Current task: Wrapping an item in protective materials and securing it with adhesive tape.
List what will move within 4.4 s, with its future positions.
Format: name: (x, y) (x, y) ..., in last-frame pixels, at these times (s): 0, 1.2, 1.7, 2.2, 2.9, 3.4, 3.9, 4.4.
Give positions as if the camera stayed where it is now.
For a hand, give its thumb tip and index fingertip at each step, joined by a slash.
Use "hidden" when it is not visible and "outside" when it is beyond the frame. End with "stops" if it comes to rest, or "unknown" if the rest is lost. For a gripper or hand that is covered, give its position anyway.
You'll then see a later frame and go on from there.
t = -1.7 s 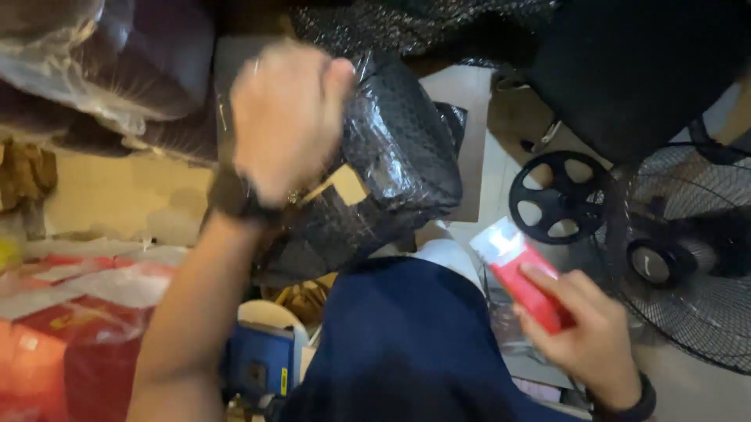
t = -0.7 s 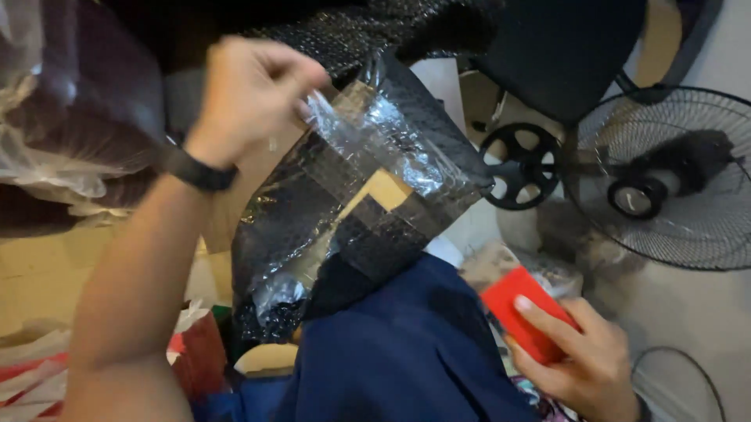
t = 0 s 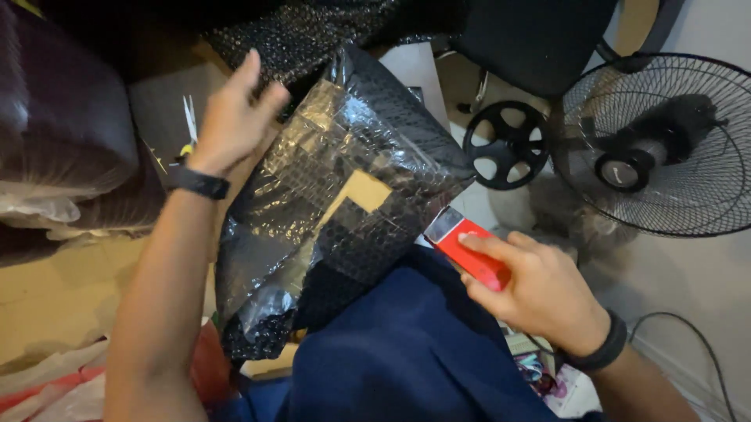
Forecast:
black bubble-wrapped package: (340, 199) (340, 199) (340, 199) (340, 199) (362, 197) (342, 183) (338, 207) (355, 166)
red tape dispenser with clear tape roll: (467, 249) (536, 254) (522, 233) (501, 230) (518, 244) (526, 234) (502, 152) outside
left hand: (290, 98)/(261, 58) (409, 133)/(429, 137) (287, 19)/(282, 42) (301, 108)/(304, 112) (404, 101)/(398, 60) (462, 217)/(469, 203) (208, 153)/(222, 122) (297, 275)/(294, 238)
right hand: (468, 280)/(466, 237) (527, 288)/(548, 252) (517, 270)/(527, 224) (502, 263)/(505, 218) (514, 277)/(516, 248) (499, 227)/(485, 207) (474, 189)/(497, 155) (417, 44)/(431, 11)

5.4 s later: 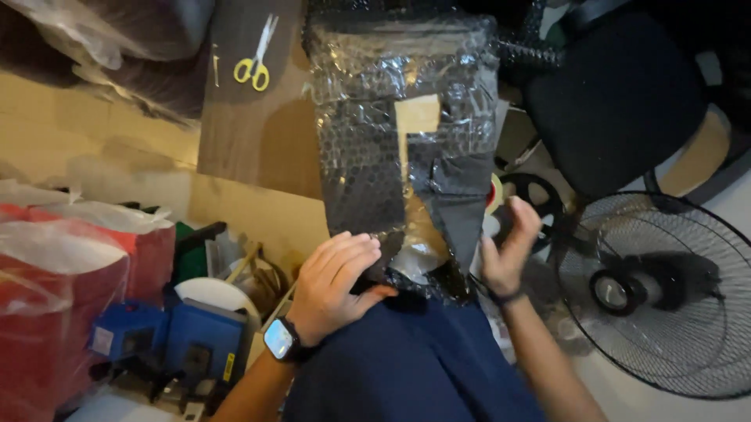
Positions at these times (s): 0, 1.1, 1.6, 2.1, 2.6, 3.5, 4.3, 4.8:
black bubble-wrapped package: (405, 147) (392, 111) (384, 102) (357, 137) (359, 141) (335, 144) (329, 124) (329, 124)
red tape dispenser with clear tape roll: (494, 197) hidden hidden hidden (459, 202) (472, 266) (360, 250) (376, 232)
left hand: (402, 285)/(382, 250) (374, 197)/(358, 200) (352, 179)/(340, 190) (295, 172)/(288, 172) (347, 228)/(300, 182) (335, 227)/(295, 182) (243, 286)/(248, 285) (241, 272)/(241, 284)
right hand: (477, 233)/(507, 202) (433, 193)/(448, 192) (430, 188)/(471, 155) (405, 242)/(414, 223) (433, 219)/(437, 215) (461, 300)/(507, 306) (380, 294)/(389, 307) (390, 286)/(387, 295)

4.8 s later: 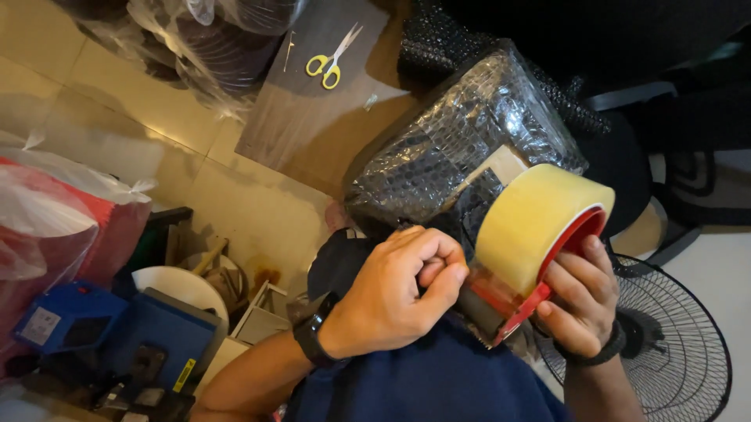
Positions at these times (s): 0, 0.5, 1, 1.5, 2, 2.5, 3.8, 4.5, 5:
red tape dispenser with clear tape roll: (536, 249) (539, 251) (516, 271) (534, 254) (547, 240) (517, 230) (465, 191) (473, 195) (477, 192)
left hand: (454, 264)/(450, 276) (477, 266)/(470, 273) (467, 297)/(473, 296) (449, 261)/(446, 261) (489, 268)/(469, 199) (486, 243)/(435, 175) (381, 130)/(375, 120) (356, 113)/(369, 105) (365, 253)/(364, 229)
right hand: (544, 299)/(550, 307) (543, 297)/(556, 315) (533, 321)/(555, 324) (539, 312)/(544, 322) (540, 293)/(545, 312) (555, 294)/(590, 292) (472, 230)/(464, 163) (479, 238)/(468, 171) (477, 221)/(468, 157)

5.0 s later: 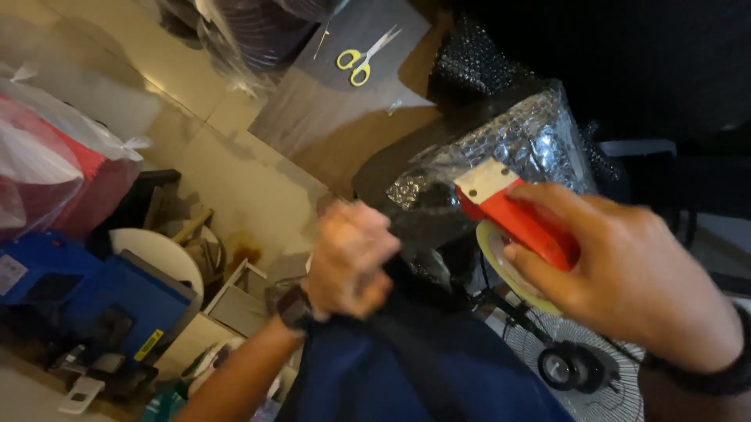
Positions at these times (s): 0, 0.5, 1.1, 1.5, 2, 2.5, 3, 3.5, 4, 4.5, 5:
black bubble-wrapped package: (481, 170) (472, 172) (493, 186) (496, 192) (507, 195) (500, 193) (512, 196) (510, 196) (510, 196) (510, 196) (511, 218)
red tape dispenser with clear tape roll: (516, 229) (534, 235) (530, 272) (551, 323) (533, 312) (555, 340) (539, 308) (559, 351) (549, 353) (496, 323) (490, 318)
left hand: (385, 264)/(387, 240) (484, 275)/(471, 207) (492, 277)/(472, 226) (496, 281)/(468, 253) (490, 267)/(477, 251) (501, 238)/(501, 190) (550, 310)/(541, 268) (542, 314)/(535, 303) (456, 245)/(469, 249) (396, 144)/(396, 143) (459, 245)/(481, 204)
right hand: (511, 257)/(513, 192) (530, 250)/(524, 192) (525, 316)/(534, 263) (543, 359)/(555, 307) (525, 337)/(535, 300) (545, 367)/(555, 331) (542, 325)/(526, 294) (565, 378)/(560, 350) (536, 387)/(553, 367) (484, 353)/(500, 322) (477, 339)/(494, 318)

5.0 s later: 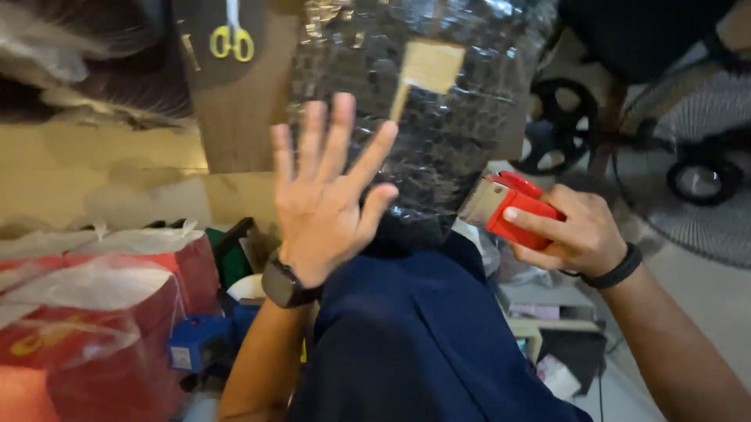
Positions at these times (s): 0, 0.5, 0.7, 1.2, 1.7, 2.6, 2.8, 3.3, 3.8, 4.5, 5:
black bubble-wrapped package: (417, 105) (402, 99) (387, 110) (399, 117) (399, 117) (399, 117) (399, 117) (413, 123) (391, 125) (390, 91) (389, 94)
red tape dispenser with clear tape roll: (510, 211) (522, 209) (511, 208) (543, 290) (431, 312) (499, 289) (482, 270) (484, 249) (509, 238) (500, 233) (581, 73)
left hand: (384, 178)/(371, 117) (416, 217)/(418, 163) (498, 239)/(478, 183) (481, 274)/(472, 227) (376, 280)/(385, 287) (205, 163)/(219, 162) (288, 142)/(293, 138) (395, 228)/(397, 171) (419, 250)/(418, 205) (491, 247)/(489, 236) (462, 152)/(448, 72)
right hand: (512, 241)/(509, 212) (514, 249)/(506, 207) (497, 241)/(487, 205) (554, 339)/(528, 280) (457, 345)/(437, 321) (512, 326)/(503, 281) (498, 295)/(483, 266) (502, 274)/(486, 252) (498, 268)/(483, 232) (486, 253)/(501, 228) (538, 117)/(555, 71)

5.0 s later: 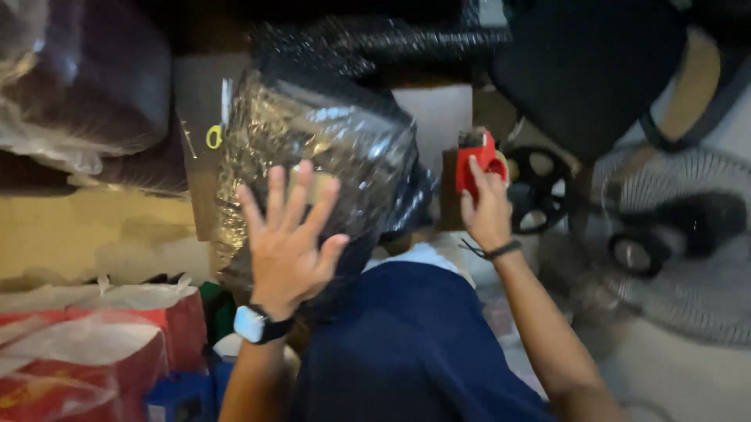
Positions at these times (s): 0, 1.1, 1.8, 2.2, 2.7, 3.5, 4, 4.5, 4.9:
black bubble-wrapped package: (323, 182) (289, 156) (368, 224) (358, 193) (319, 200) (268, 202) (291, 188) (259, 197) (239, 197)
red tape dispenser with clear tape roll: (479, 164) (458, 143) (458, 143) (458, 143) (458, 143) (458, 143) (458, 143) (458, 143) hidden
left hand: (346, 236)/(335, 179) (109, 171)/(123, 171) (233, 202)/(233, 188) (293, 230)/(287, 218) (228, 289)/(246, 251) (282, 235)/(301, 207) (392, 127)/(387, 125) (380, 337)/(362, 266) (265, 298)/(282, 307)
right hand: (466, 193)/(473, 157) (423, 118)/(398, 106) (373, 181)/(321, 185) (270, 278)/(263, 241) (249, 187)/(237, 168) (401, 108)/(404, 40) (400, 110)/(396, 77) (439, 191)/(417, 185) (351, 227)/(343, 223)

